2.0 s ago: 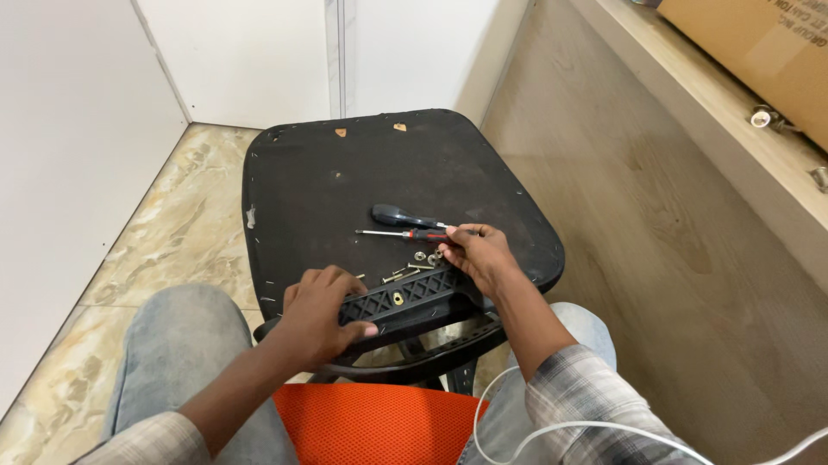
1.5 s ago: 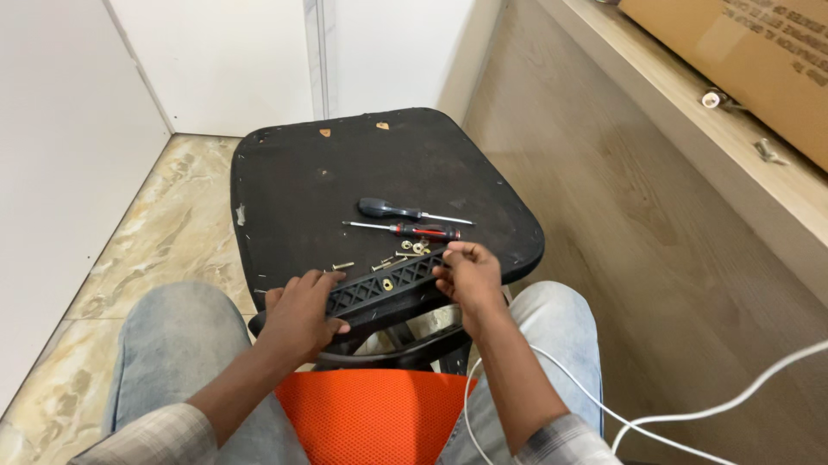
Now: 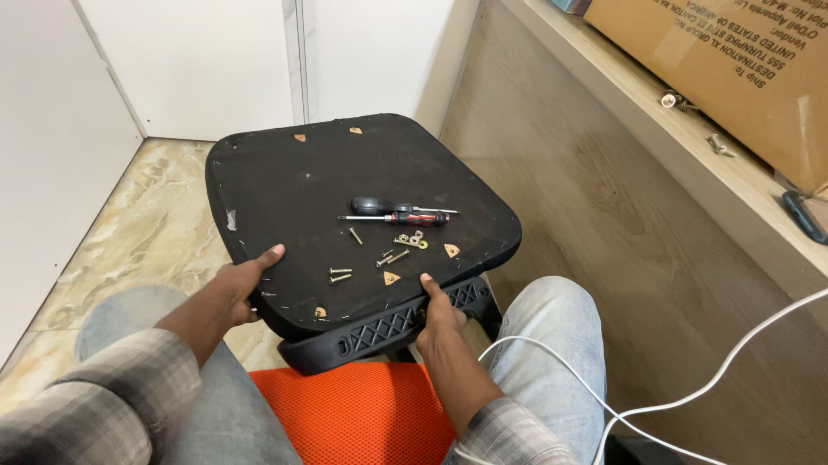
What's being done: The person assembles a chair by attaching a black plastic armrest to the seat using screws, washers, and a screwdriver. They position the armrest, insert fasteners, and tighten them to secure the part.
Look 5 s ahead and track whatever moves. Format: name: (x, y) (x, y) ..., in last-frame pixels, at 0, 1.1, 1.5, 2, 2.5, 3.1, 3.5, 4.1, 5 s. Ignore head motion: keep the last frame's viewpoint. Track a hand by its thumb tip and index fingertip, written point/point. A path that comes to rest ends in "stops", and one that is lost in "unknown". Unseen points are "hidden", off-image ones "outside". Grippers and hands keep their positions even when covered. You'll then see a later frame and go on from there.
black plastic armrest: (388, 331) (426, 307) (454, 310) (513, 314) (555, 242) (417, 155) (281, 156) (158, 260) (178, 315)
black swivel chair seat on wheeled base: (362, 213) (360, 202) (354, 201) (352, 207) (350, 211) (380, 193) stops
left hand: (280, 249)/(271, 267) (315, 240)/(293, 258) (326, 251)/(301, 277) (322, 267)/(291, 287) (297, 259)/(246, 285) (277, 234)/(310, 241) (95, 250)/(182, 238) (79, 321)/(95, 317) (151, 350)/(116, 366)
right hand: (424, 277)/(430, 297) (447, 241)/(456, 257) (478, 247)/(485, 259) (547, 240)/(565, 255) (590, 141)/(607, 144) (494, 83)/(496, 123) (283, 63)/(305, 89) (115, 221)/(121, 231) (195, 318)/(198, 331)

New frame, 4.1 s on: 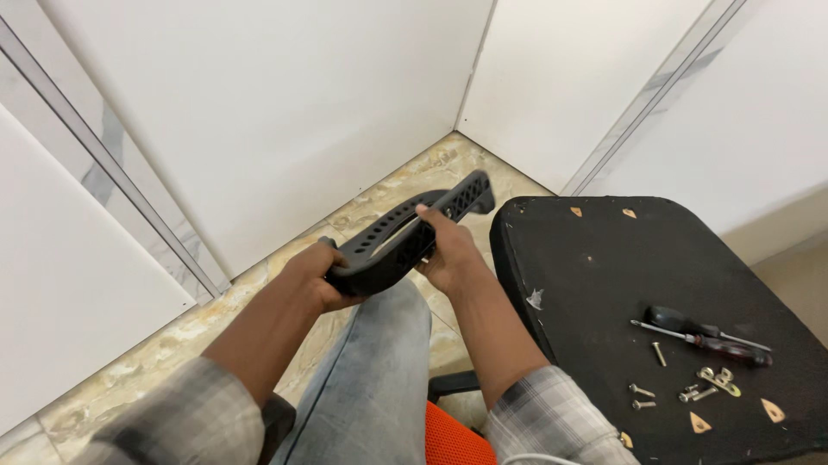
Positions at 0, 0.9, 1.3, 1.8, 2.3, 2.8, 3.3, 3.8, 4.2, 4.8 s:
black plastic armrest: (408, 236) (376, 261) (396, 236) (402, 218) (396, 245) stops
black swivel chair seat on wheeled base: (653, 329) (653, 329) (653, 329) (653, 329) (653, 329) (653, 329) (653, 329) (613, 319) (639, 293) (627, 288)
left hand: (349, 262)/(353, 260) (351, 289)/(325, 281) (375, 247)/(377, 257) (386, 264)/(388, 278) (402, 243)/(403, 244) (502, 250)/(506, 248) (673, 385)/(675, 385) (622, 333)/(628, 301) (569, 286)/(555, 246) (549, 265)/(536, 271)
right hand: (422, 210)/(417, 216) (390, 285)/(383, 295) (405, 271)/(387, 285) (416, 277)/(405, 279) (449, 254)/(436, 248) (568, 271)/(551, 254) outside/(782, 454) (675, 452)/outside (696, 424)/(722, 434) (742, 426)/(728, 424)

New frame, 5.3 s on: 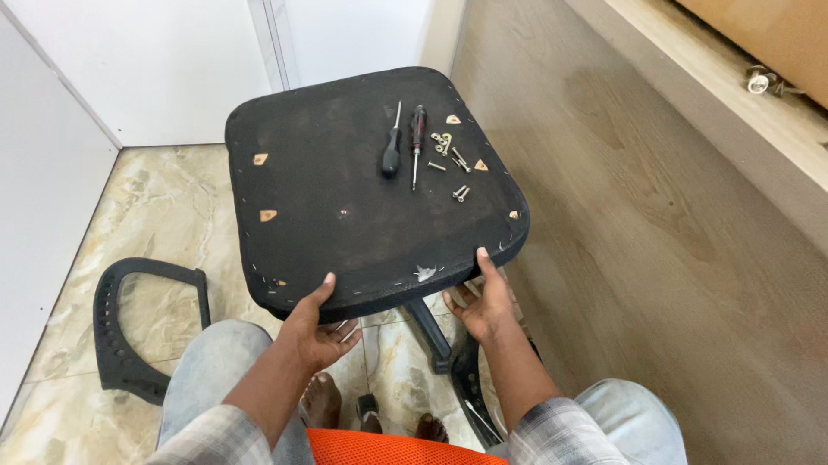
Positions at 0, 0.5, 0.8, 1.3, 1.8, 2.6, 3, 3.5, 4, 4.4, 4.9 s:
black-handled screwdriver: (393, 146) (393, 146) (393, 146) (286, 131) (353, 174) (340, 171) stops
black plastic armrest: (481, 387) (481, 387) (481, 387) (481, 387) (481, 387) (481, 387) (481, 387) (481, 387) (481, 387) (527, 364) (518, 366)
black swivel chair seat on wheeled base: (373, 187) (372, 200) (371, 200) (349, 190) (348, 202) (369, 226) stops
left hand: (328, 282)/(330, 307) (343, 306)/(338, 315) (258, 155)/(214, 117) (282, 167)/(267, 156) (356, 208)/(326, 177) (476, 234)/(485, 215) (501, 371)/(500, 354) (451, 399)/(440, 384) (437, 426)/(430, 423) (429, 443)/(432, 434) (424, 419)/(421, 413)
right hand: (482, 249)/(478, 258) (471, 253)/(460, 262) (483, 246)/(465, 259) (497, 245)/(478, 256) (497, 250)/(473, 264) (546, 312)/(529, 320) (540, 365)/(529, 368) (484, 421)/(500, 420) (462, 464)/(493, 442) outside/(504, 445) (450, 439)/(472, 436)

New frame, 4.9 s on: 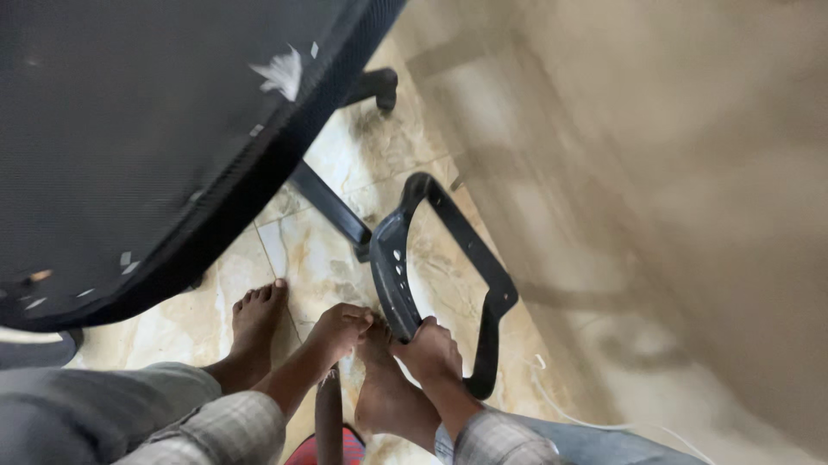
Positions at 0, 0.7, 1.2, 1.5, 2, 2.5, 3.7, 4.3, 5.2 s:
black plastic armrest: (444, 282) (419, 304) (490, 451) (446, 447) outside outside outside outside outside
black swivel chair seat on wheeled base: (149, 136) (149, 136) (149, 136) (149, 136) (149, 136) (149, 136) (149, 136) (149, 136) (206, 28)
left hand: (371, 316)/(370, 307) (407, 289)/(405, 287) outside/(438, 453) outside outside outside outside outside outside/(73, 200)
right hand: (394, 344)/(423, 332) (326, 403)/(377, 380) (693, 306)/(596, 292) outside/(710, 195) (591, 329)/(746, 251) unknown

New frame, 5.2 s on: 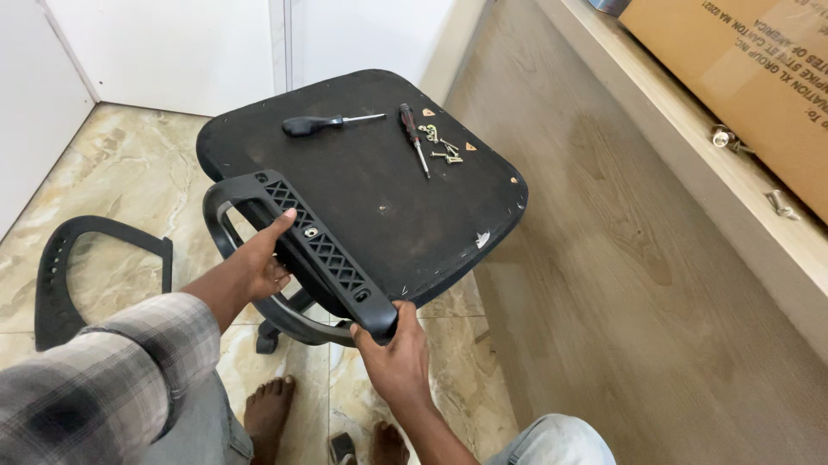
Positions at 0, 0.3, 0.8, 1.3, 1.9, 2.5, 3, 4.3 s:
black plastic armrest: (300, 256) (310, 268) (300, 293) (306, 290) (310, 318) (324, 338) (338, 353) (360, 335)
black swivel chair seat on wheeled base: (366, 187) (365, 191) (343, 207) (333, 202) (347, 226) (339, 243) (355, 246) (373, 228)
left hand: (293, 213)/(301, 241) (306, 232)/(307, 250) (309, 254)/(305, 269) (312, 253)/(308, 266) (319, 286)/(302, 315) (323, 316)/(316, 346) (347, 332)/(325, 365) (367, 300)/(356, 328)
right hand: (355, 326)/(380, 312) (380, 337)/(403, 324) (395, 365)/(440, 303) (404, 359)/(441, 291) (417, 403)/(452, 334) (437, 426)/(477, 340) (417, 449)/(436, 348) (424, 362)/(457, 326)

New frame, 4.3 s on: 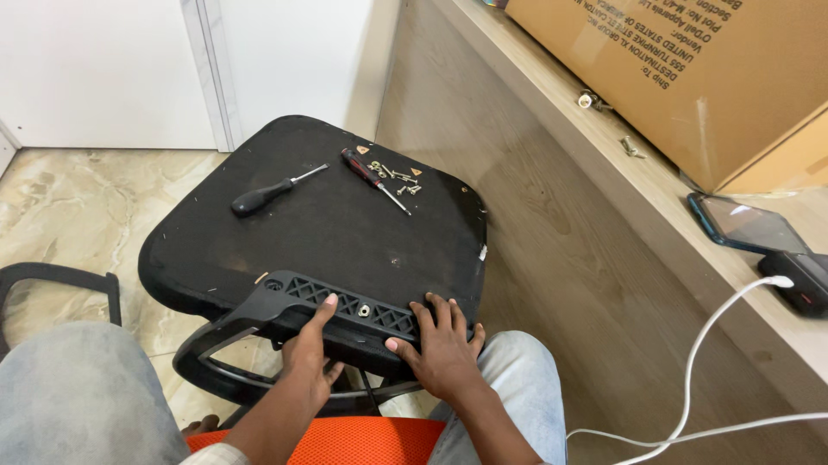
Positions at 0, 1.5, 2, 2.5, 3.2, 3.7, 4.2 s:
black-handled screwdriver: (274, 191) (338, 233) (298, 205) (296, 181) (279, 190) (256, 219) (235, 268)
black plastic armrest: (330, 333) (342, 357) (329, 358) stops
black swivel chair seat on wheeled base: (321, 236) (321, 260) stops
bunch of screws and washers: (395, 177) (395, 177) (395, 177) (385, 176) (378, 198) (382, 281) (375, 286)
left hand: (329, 301)/(327, 329) (346, 266)/(325, 231) (268, 242)/(273, 246) (262, 236)/(272, 244) (247, 240)/(270, 252) (228, 255)/(251, 273) (217, 254)/(232, 288)
right hand: (388, 343)/(415, 307) (395, 323)/(417, 325) (434, 217)/(465, 205) (383, 187)/(396, 169) (368, 199)/(363, 190) (359, 288)/(361, 273) (417, 266)/(411, 235)

